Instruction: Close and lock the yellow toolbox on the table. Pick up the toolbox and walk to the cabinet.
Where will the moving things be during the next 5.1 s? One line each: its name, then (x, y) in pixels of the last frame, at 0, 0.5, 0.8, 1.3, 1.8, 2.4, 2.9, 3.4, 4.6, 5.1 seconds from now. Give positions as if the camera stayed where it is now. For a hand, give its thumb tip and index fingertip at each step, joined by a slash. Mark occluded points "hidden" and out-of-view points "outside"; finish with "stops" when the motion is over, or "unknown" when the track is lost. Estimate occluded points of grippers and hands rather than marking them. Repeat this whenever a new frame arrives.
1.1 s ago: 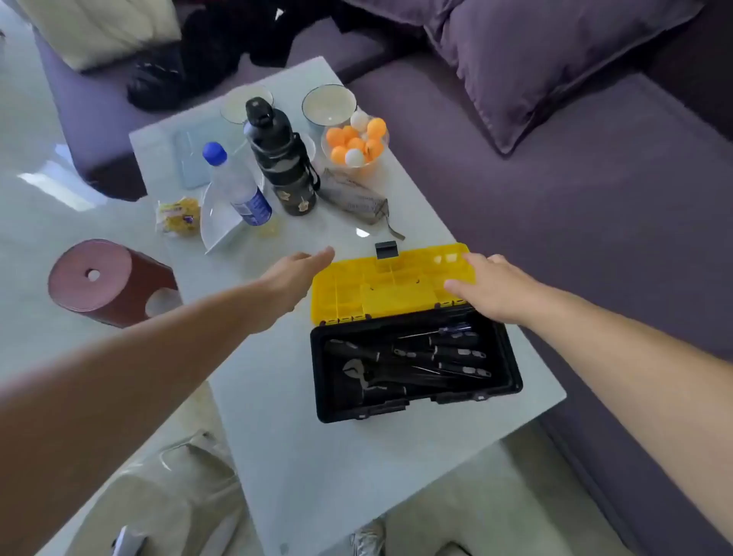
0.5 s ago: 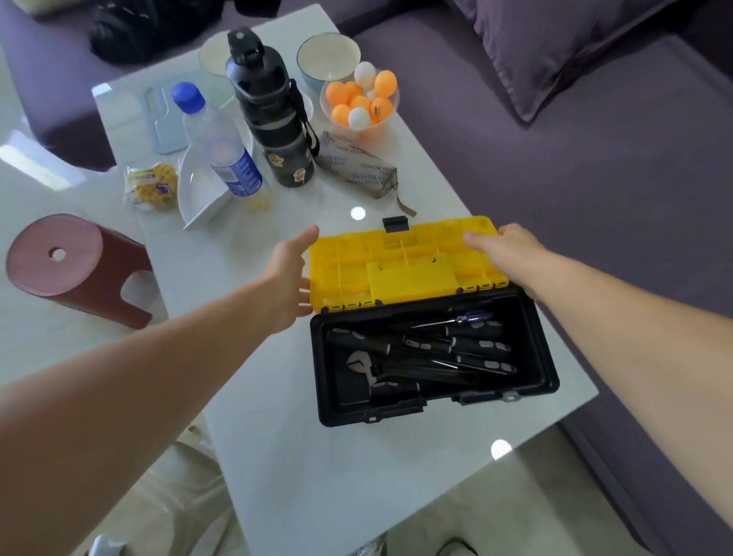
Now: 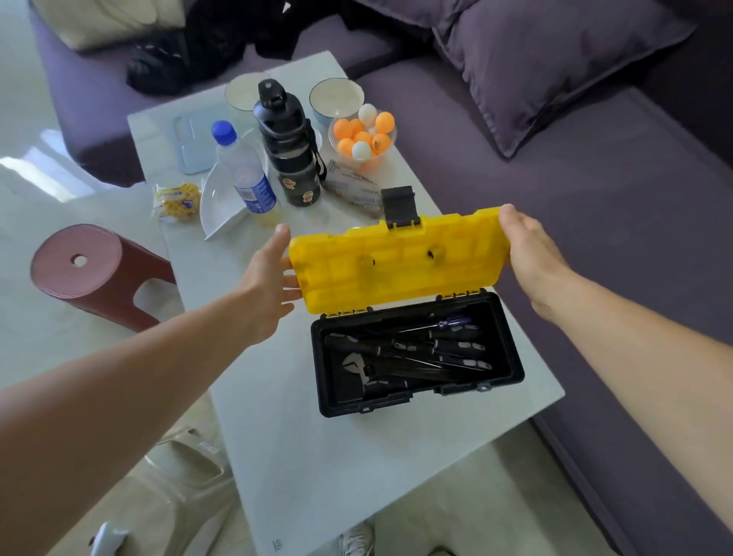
yellow and black toolbox: (410, 315) (418, 350) (420, 355) (418, 356) (414, 350) (414, 355) (421, 385) hidden hidden hidden
left hand: (286, 230)/(315, 265) (360, 376)/(324, 340) (372, 405)/(340, 337) (383, 409)/(400, 310) (384, 405)/(389, 308) (402, 315)/(401, 305) (458, 373)/(443, 373) unknown
right hand: (509, 201)/(508, 210) (491, 318)/(527, 313) (493, 342)/(520, 333) (445, 405)/(441, 402) (429, 374)/(426, 387) (437, 406)/(448, 354) (449, 429)/(462, 367) unknown

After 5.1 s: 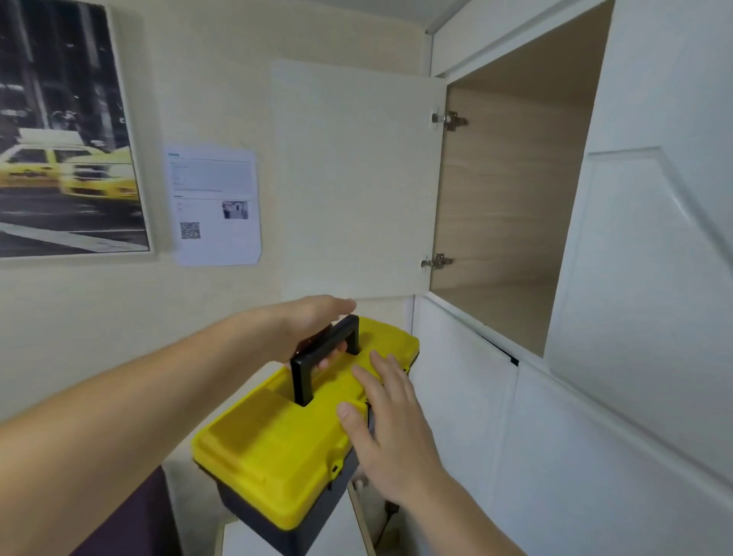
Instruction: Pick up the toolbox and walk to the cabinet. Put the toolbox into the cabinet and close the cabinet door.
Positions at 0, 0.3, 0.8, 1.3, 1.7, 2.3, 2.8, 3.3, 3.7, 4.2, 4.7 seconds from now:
yellow and black toolbox: (307, 426) (349, 346) (427, 271) (490, 270) (504, 282) (509, 282) (492, 269) (472, 253) stops
white cabinet door: (355, 183) (355, 183) (355, 183) (355, 183) (355, 183) (355, 183) (355, 183) (355, 183) (332, 183) (325, 177) (418, 203)
left hand: (355, 303)/(340, 349) (393, 270)/(378, 303) (455, 235)/(456, 243) (516, 238)/(516, 241) (527, 251)/(530, 251) (508, 254)/(509, 258) (443, 257)/(443, 250) (322, 232)/(316, 219) (294, 235)/(280, 227) (313, 250)/(305, 237) (431, 265)/(428, 239)
right hand: (345, 401)/(351, 360) (379, 336)/(384, 314) (448, 265)/(458, 253) (505, 259)/(520, 258) (526, 276)/(536, 273) (537, 276)/(541, 272) (485, 257)/(498, 247) (416, 247)/(415, 227) (331, 223)/(325, 204) (300, 204)/(287, 184) (419, 209)/(419, 193)

